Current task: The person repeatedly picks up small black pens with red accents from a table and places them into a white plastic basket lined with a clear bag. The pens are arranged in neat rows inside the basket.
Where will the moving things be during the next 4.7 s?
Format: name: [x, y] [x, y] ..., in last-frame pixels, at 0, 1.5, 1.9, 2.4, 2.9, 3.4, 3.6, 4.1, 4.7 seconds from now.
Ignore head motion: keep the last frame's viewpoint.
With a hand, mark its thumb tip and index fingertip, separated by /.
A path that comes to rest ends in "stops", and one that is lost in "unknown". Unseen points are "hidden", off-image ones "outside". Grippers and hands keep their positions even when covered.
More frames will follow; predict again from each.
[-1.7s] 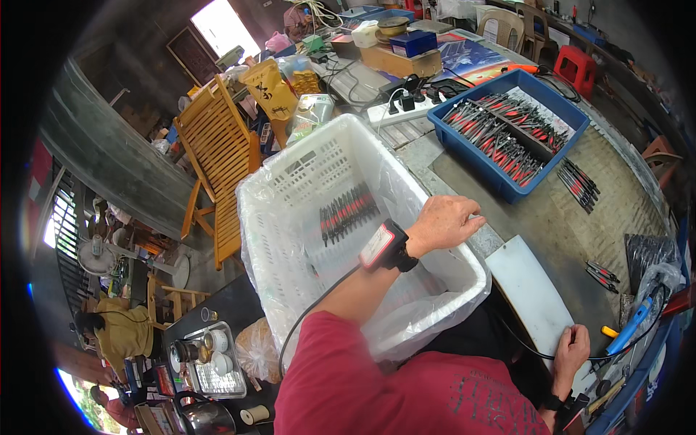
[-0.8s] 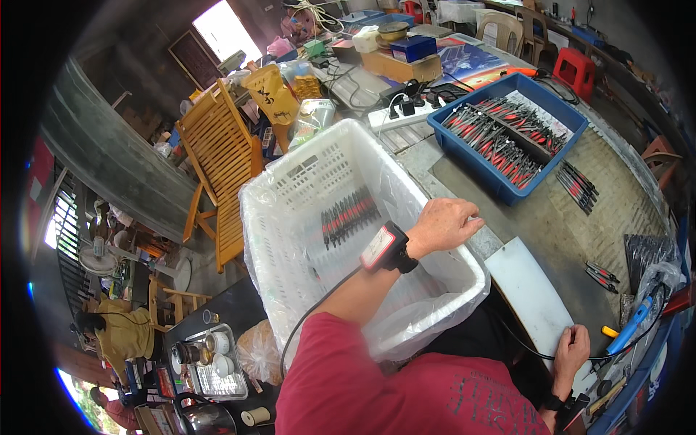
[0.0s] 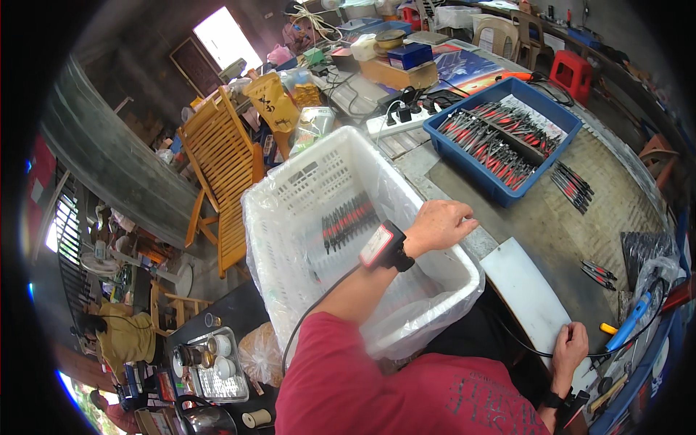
black pen with red grip: [599, 270] [599, 270] [599, 270] [599, 270] [596, 269] [586, 228] [512, 195] [384, 199] [362, 226]
left hand: [474, 223]/[467, 218] [471, 224]/[461, 220] [511, 224]/[507, 210] [592, 270]/[591, 262] [589, 265]/[590, 259] [575, 227]/[579, 219] [498, 204]/[501, 190] [382, 211]/[377, 201] [361, 232]/[358, 227]

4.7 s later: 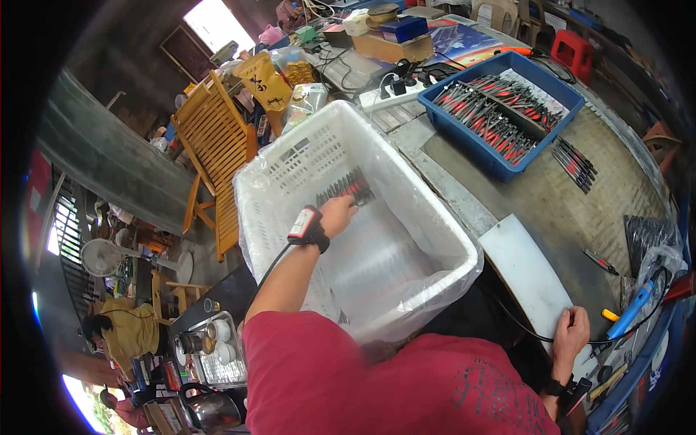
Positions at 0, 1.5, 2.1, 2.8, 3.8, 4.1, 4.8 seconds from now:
black pen with red grip: [357, 202] [377, 232] [380, 233] [374, 233] [373, 227] [331, 208] [315, 216]
left hand: [356, 209]/[353, 203] [371, 234]/[373, 231] [375, 235]/[374, 234] [381, 231]/[378, 238] [378, 229]/[375, 237] [334, 211]/[331, 219] [322, 218]/[316, 225]

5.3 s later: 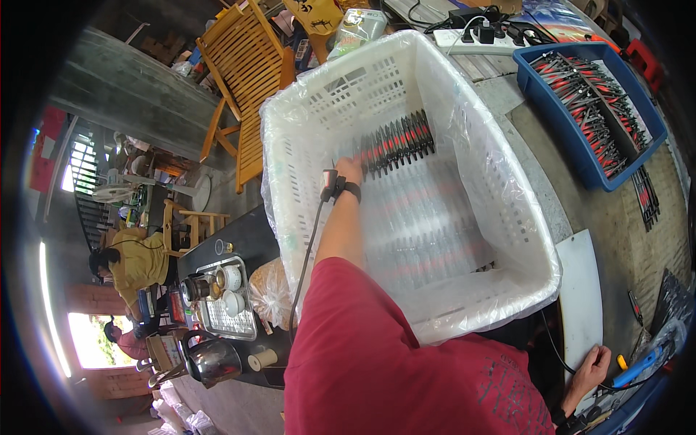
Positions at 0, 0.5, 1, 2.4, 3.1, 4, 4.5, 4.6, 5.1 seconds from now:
black pen with red grip: [636, 309] [636, 309] [636, 309] [636, 309] [636, 309] [636, 295] [560, 89] [464, 82] [422, 195]
left hand: [359, 160]/[352, 164] [356, 161]/[353, 164] [354, 163]/[354, 164] [353, 155]/[352, 161] [645, 102]/[642, 91] [633, 290]/[634, 283] [544, 99]/[540, 94] [452, 94]/[447, 95] [414, 198]/[412, 192]

